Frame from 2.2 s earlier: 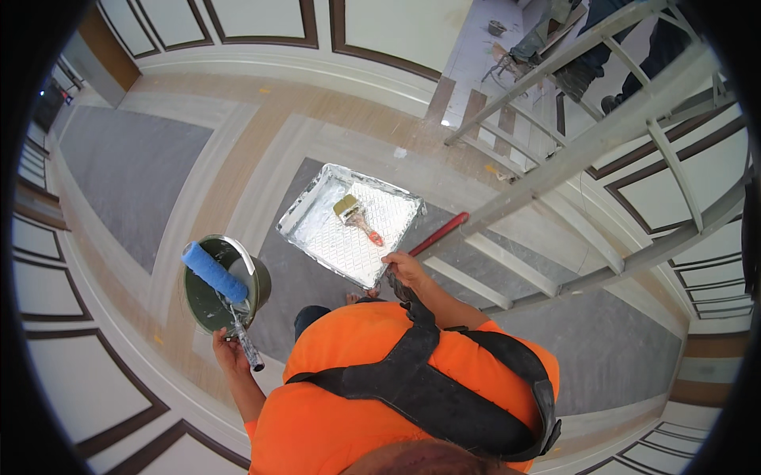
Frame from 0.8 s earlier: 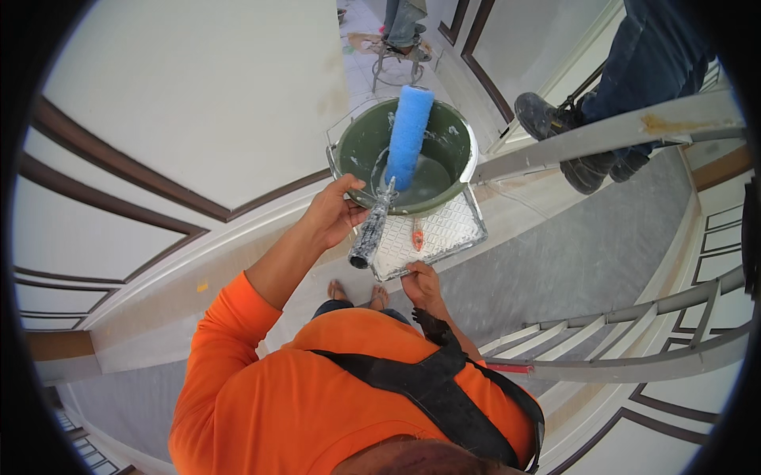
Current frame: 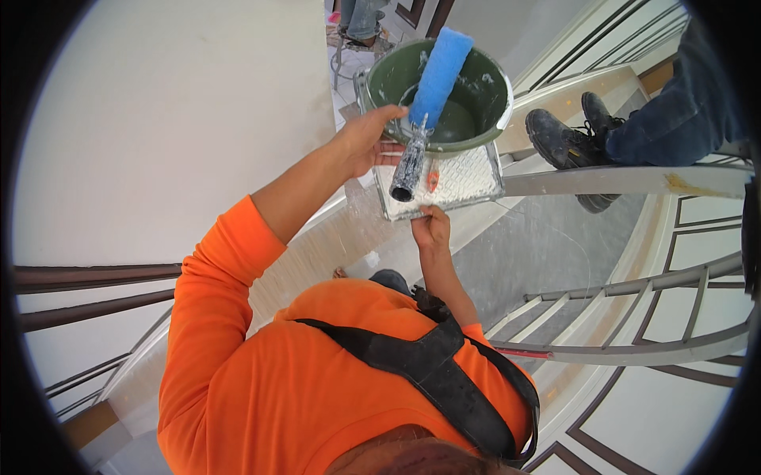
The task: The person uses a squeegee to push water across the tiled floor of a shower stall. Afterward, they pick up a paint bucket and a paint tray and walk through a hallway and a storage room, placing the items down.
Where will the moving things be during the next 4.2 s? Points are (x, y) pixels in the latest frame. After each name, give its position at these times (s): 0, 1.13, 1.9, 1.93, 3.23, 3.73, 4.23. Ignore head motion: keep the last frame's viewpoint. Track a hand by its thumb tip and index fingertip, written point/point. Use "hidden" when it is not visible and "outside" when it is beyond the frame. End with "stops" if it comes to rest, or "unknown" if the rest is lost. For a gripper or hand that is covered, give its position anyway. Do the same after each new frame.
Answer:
green plastic bucket: (438, 97) (426, 246) (424, 207) (423, 208) (398, 121) (469, 74) (530, 62)
blue paint roller: (435, 93) (425, 240) (419, 202) (419, 204) (383, 88) (454, 63) (513, 50)
white-stained paint tray: (446, 172) (414, 273) (410, 237) (410, 237) (415, 174) (469, 153) (521, 152)
paintbrush with orange handle: (433, 177) (416, 279) (422, 247) (421, 248) (419, 182) (465, 161) (514, 161)
left hand: (409, 111)/(407, 122) (323, 377)/(319, 376) (346, 334)/(345, 333) (345, 334)/(344, 333) (364, 125)/(334, 118) (423, 108)/(434, 86) (498, 70)/(499, 77)
right hand: (423, 210)/(426, 186) (409, 298)/(413, 276) (419, 266)/(420, 246) (418, 266)/(420, 247) (416, 218)/(415, 196) (460, 198)/(461, 188) (505, 191)/(510, 175)

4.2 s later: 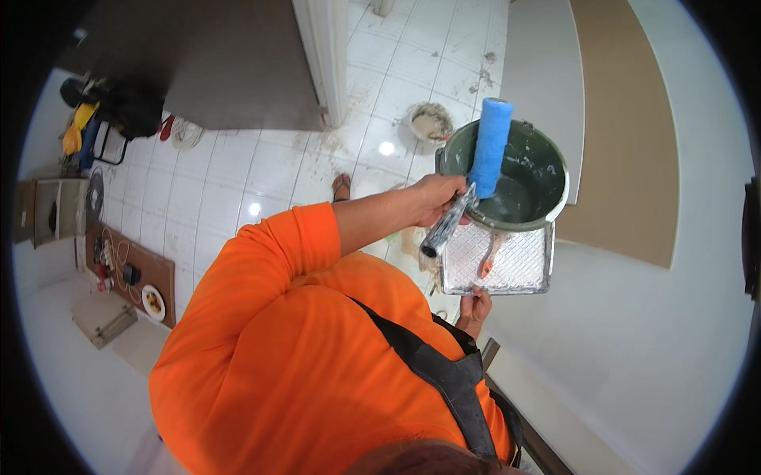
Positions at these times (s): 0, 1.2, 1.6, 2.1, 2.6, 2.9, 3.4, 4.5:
green plastic bucket: (504, 175) (449, 107) (408, 99) (345, 100) (289, 109) (301, 139) (292, 153) (317, 179)
blue paint roller: (487, 160) (431, 99) (389, 95) (329, 101) (274, 113) (285, 143) (276, 156) (297, 185)
white-stained paint tray: (497, 247) (518, 185) (508, 166) (444, 107) (404, 64) (422, 72) (447, 52) (428, 49)
paintbrush with orange handle: (489, 256) (515, 203) (504, 185) (429, 138) (388, 109) (412, 108) (438, 73) (424, 69)
left hand: (466, 189)/(467, 194) (427, 131)/(425, 128) (398, 130)/(392, 123) (336, 133)/(334, 130) (287, 150)/(291, 152) (301, 180)/(305, 180) (293, 196)/(297, 195) (333, 223)/(333, 222)
right hand: (474, 289)/(483, 270) (495, 276)/(510, 263) (508, 262)/(517, 245) (466, 213)/(466, 198) (435, 173)/(428, 162) (459, 180)/(451, 169) (491, 153)/(486, 140) (494, 123)/(481, 117)

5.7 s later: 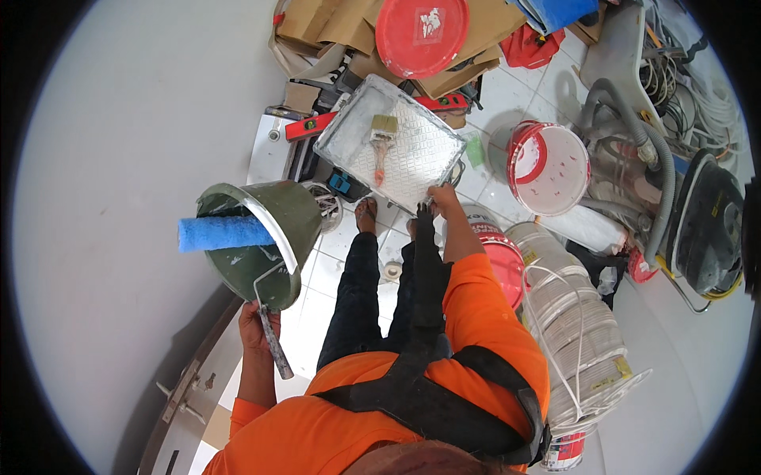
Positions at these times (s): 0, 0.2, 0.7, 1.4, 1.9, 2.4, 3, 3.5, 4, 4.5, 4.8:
green plastic bucket: (258, 240) (265, 241) (262, 242) (254, 186) (248, 182) (231, 198) (242, 135) (454, 91) (519, 129) (538, 190) (563, 180)
blue paint roller: (231, 235) (239, 235) (234, 239) (229, 183) (220, 176) (202, 189) (220, 115) (448, 58) (517, 104) (545, 174) (569, 174)
white-stained paint tray: (390, 144) (389, 143) (382, 130) (382, 130) (382, 130) (369, 109) (374, 107) (523, 111) (505, 69) (530, 127) (550, 131)
paintbrush with orange handle: (382, 144) (383, 142) (354, 119) (354, 119) (354, 119) (352, 112) (347, 106) (396, 107) (459, 114) (529, 130) (549, 130)
red bucket lid with white patch: (422, 32) (422, 32) (425, 38) (508, 123) (513, 150) (543, 119) stops
left hand: (256, 300)/(257, 290) (260, 302)/(262, 290) (258, 307)/(259, 293) (237, 255)/(242, 245) (225, 246)/(230, 238) (210, 263)/(215, 255) (210, 196)/(216, 188) (365, 117)/(376, 105) (434, 143)/(440, 132) (489, 194)/(478, 153) (436, 229)/(435, 199)
right hand: (426, 189)/(426, 184) (428, 198)/(429, 192) (410, 74)/(395, 75) (487, 160)/(503, 170) (485, 196)/(493, 210) (377, 172)/(382, 167) (375, 175)/(380, 159) (435, 165)/(447, 156) (451, 168)/(458, 165) (456, 215)/(461, 209) (445, 221)/(447, 214)

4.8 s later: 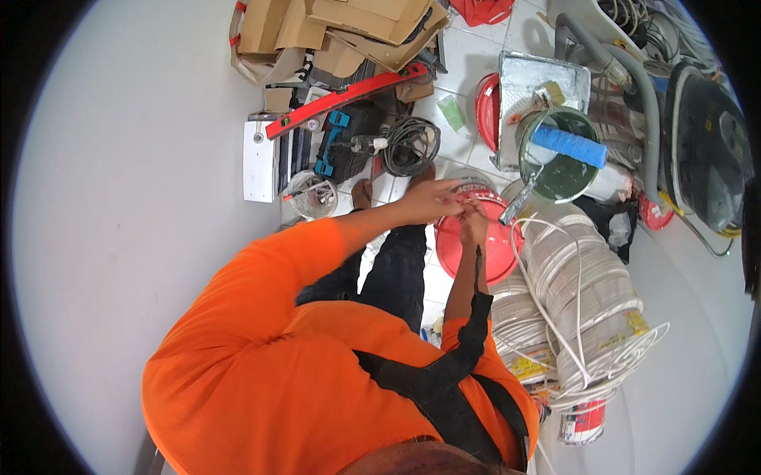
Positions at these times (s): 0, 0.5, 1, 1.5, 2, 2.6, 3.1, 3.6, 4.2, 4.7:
left hand: (458, 209)/(454, 179) (353, 200)/(346, 182) (346, 101)/(364, 82) (364, 40)/(386, 31) (455, 16)/(478, 23) (526, 122)/(530, 139) (485, 174)/(475, 189) (493, 195)/(487, 205) (463, 226)/(457, 231) (424, 246)/(416, 249)
right hand: (469, 199)/(470, 192) (497, 211)/(494, 209) (406, 255)/(412, 251) (353, 221)/(347, 228) (337, 136)/(332, 142) (343, 87)/(340, 90) (393, 46)/(388, 40) (419, 62)/(416, 53) (418, 97)/(412, 101) (364, 107)/(374, 96)

